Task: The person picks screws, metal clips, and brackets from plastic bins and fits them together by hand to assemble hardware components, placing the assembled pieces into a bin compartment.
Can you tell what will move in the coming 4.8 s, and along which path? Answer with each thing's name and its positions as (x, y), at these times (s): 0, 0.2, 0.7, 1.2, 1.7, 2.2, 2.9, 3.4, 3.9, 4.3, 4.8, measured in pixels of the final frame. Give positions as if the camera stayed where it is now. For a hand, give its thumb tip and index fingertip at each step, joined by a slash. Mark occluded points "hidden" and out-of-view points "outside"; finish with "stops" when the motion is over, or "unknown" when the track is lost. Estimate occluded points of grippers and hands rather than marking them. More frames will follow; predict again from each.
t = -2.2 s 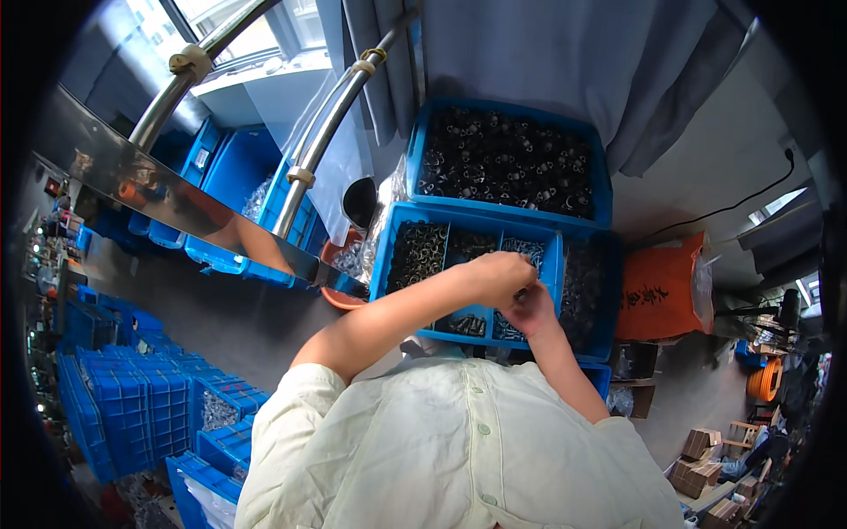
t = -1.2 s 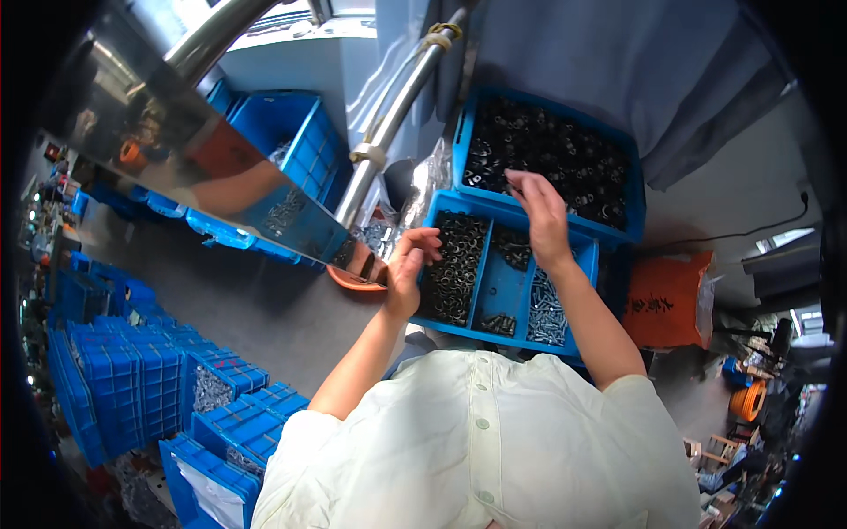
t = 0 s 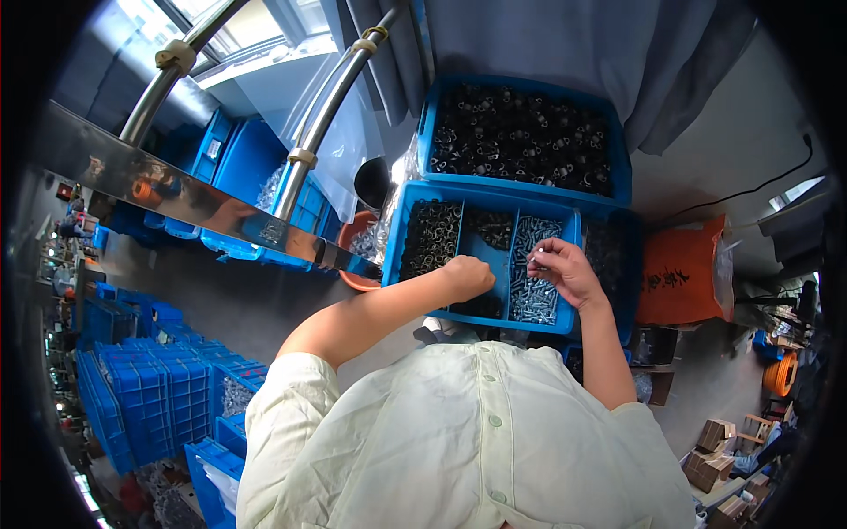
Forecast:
handful of screws and metal parts: (539, 262) (538, 266) (554, 221) (567, 178) (553, 205) (536, 235) hidden hidden hidden hidden hidden
left hand: (469, 288)/(470, 286) (469, 290)/(469, 289) (487, 281)/(489, 280) (478, 300)/(480, 292) (481, 305)/(482, 291) (519, 245)/(523, 235) (417, 263)/(415, 244) (443, 241)/(449, 223) (441, 258)/(442, 254) (437, 252)/(440, 252) (501, 232)/(500, 229)
right hand: (538, 251)/(536, 254) (533, 265)/(530, 268) (528, 285)/(526, 282) (557, 169)/(554, 172) (541, 157)/(540, 151) (532, 215)/(516, 212) (393, 143)/(379, 156) (543, 221)/(541, 211) (534, 258)/(527, 244) (544, 256)/(539, 260) (531, 222)/(529, 238)

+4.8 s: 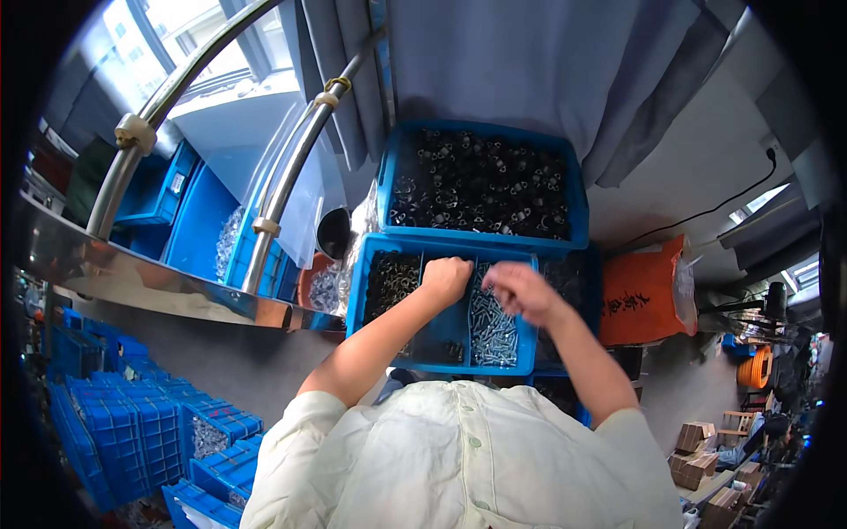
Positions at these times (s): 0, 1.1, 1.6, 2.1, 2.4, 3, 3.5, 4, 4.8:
handful of screws and metal parts: hidden hidden hidden hidden hidden hidden (514, 319) (501, 318) (482, 317)
left hand: (463, 277)/(462, 273) (491, 326)/(502, 319) (413, 338)/(418, 331) (381, 307)/(377, 293) (389, 299)/(391, 284) (398, 311)/(398, 306) (458, 321)/(457, 321) (450, 332)/(442, 327) (479, 312)/(479, 305)
right hand: (492, 271)/(491, 286) (496, 301)/(484, 301) (470, 267)/(460, 271) (358, 173)/(351, 184) (494, 264)/(492, 254) (501, 310)/(494, 299) (516, 289)/(519, 315) (555, 164)/(555, 159) (483, 284)/(471, 287)

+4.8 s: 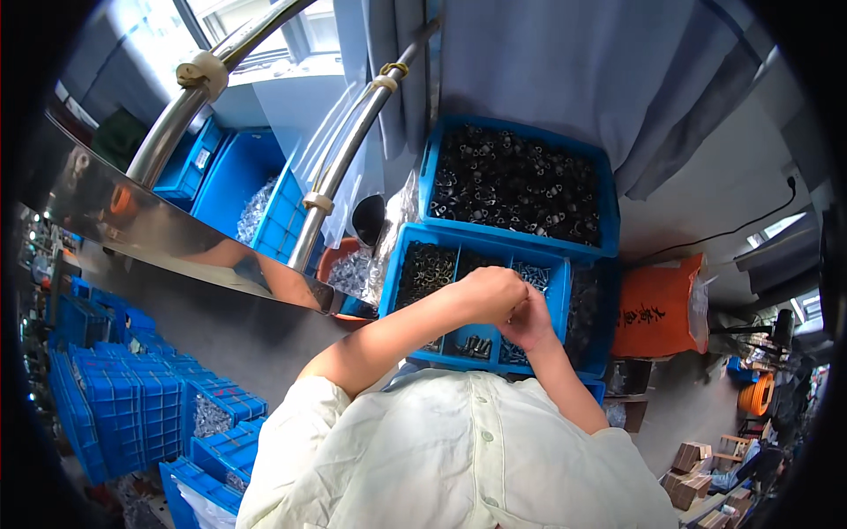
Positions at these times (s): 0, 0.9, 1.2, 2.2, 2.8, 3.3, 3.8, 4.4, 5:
handful of screws and metal parts: hidden hidden hidden (529, 302) (548, 271) (587, 230) (559, 265) (518, 309) (429, 222)
left hand: (509, 310)/(509, 303) (419, 299)/(420, 290) (416, 294)/(416, 285) (431, 316)/(436, 307) (423, 307)/(431, 310) (436, 314)/(438, 319) (481, 279)/(476, 278) (515, 312)/(517, 303) (420, 284)/(419, 278)
right hand: (513, 283)/(502, 285) (386, 178)/(379, 191) (449, 197)/(439, 202) (529, 306)/(527, 298) (549, 273)/(541, 268) (582, 197)/(583, 213) (580, 170)/(579, 179) (523, 283)/(509, 284) (435, 187)/(410, 206)

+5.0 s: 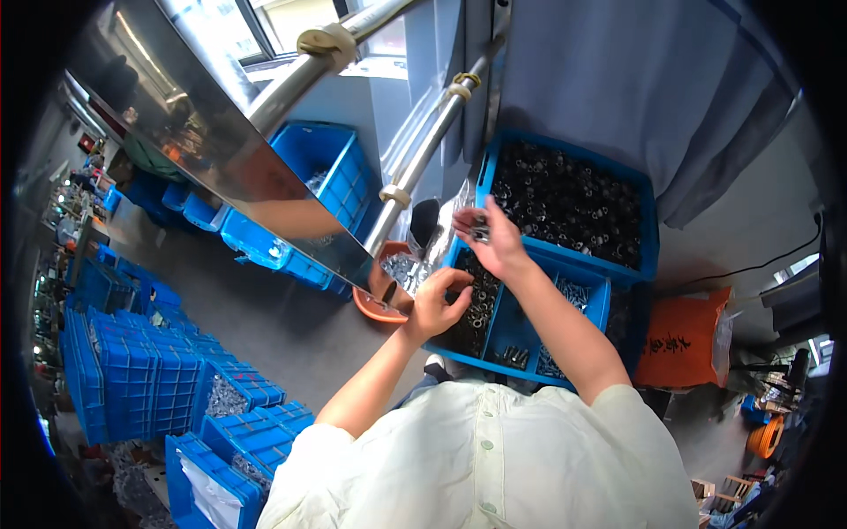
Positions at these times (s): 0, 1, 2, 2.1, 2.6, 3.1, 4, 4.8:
handful of screws and metal parts: hidden hidden (565, 324) (576, 308) (579, 293) (581, 277) (481, 239) hidden
left hand: (468, 290)/(468, 283) (471, 317)/(474, 311) (485, 290)/(487, 293) (504, 295)/(505, 302) (514, 306)/(511, 302) (490, 307)/(489, 297) (461, 286)/(460, 284) (479, 309)/(481, 301)
right hand: (489, 197)/(463, 213) (561, 328)/(559, 309) (564, 314)/(561, 321) (584, 291)/(580, 298) (548, 214)/(558, 215) (583, 258)/(580, 268) (482, 214)/(467, 220) (557, 317)/(559, 302)

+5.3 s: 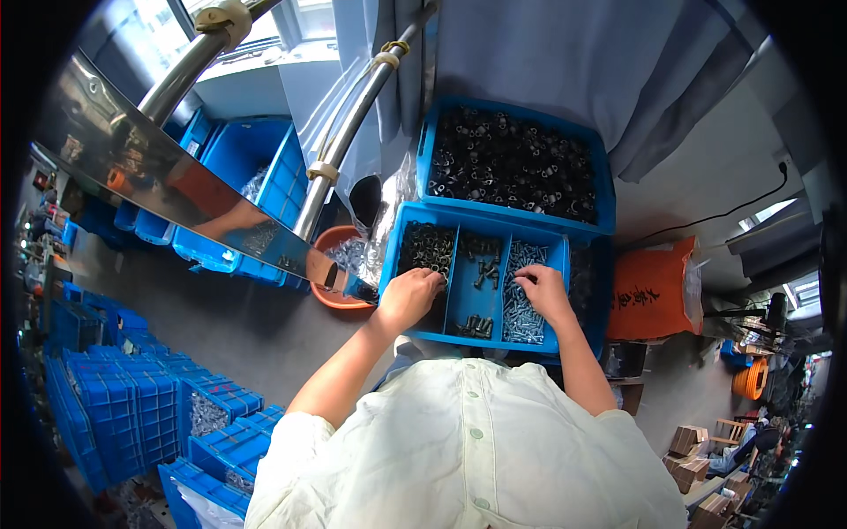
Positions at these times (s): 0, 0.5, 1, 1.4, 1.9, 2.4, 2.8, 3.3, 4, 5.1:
handful of screws and metal parts: hidden (548, 284) (539, 229) (530, 187) (505, 206) (478, 228) hidden hidden hidden hidden
left hand: (437, 288)/(437, 282) (481, 268)/(481, 273) (485, 298)/(479, 290) (462, 282)/(456, 277) (523, 293)/(528, 282) (430, 278)/(433, 271) (407, 255)/(412, 257) (434, 283)/(436, 277) (440, 278)/(441, 278) (488, 261)/(480, 259)
right hand: (521, 283)/(519, 274) (552, 262)/(548, 271) (507, 178)/(515, 181) (527, 181)/(521, 185) (523, 264)/(511, 266) (482, 203)/(473, 209) (390, 170)/(381, 176) (524, 286)/(521, 274) (531, 267)/(528, 264) (509, 329)/(512, 321)

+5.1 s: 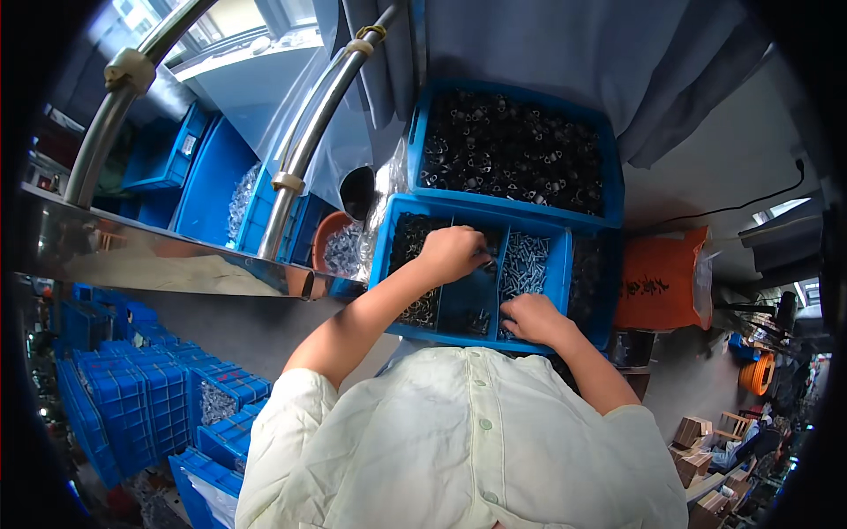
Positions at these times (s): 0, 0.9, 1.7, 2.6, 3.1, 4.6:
handful of screws and metal parts: hidden (558, 267) hidden hidden (499, 259) hidden
bunch of dark metal bolts: (484, 253) (454, 241) (428, 244) (435, 257) hidden hidden
left hand: (484, 255)/(476, 252) (460, 218)/(463, 240) (427, 221)/(435, 240) (437, 237)/(440, 255) (498, 212)/(507, 237) (429, 281)/(429, 278)
right hand: (506, 324)/(510, 316) (563, 258)/(553, 274) (515, 167)/(506, 174) (496, 167)/(502, 172) (506, 238)/(493, 236) (520, 282)/(515, 269)

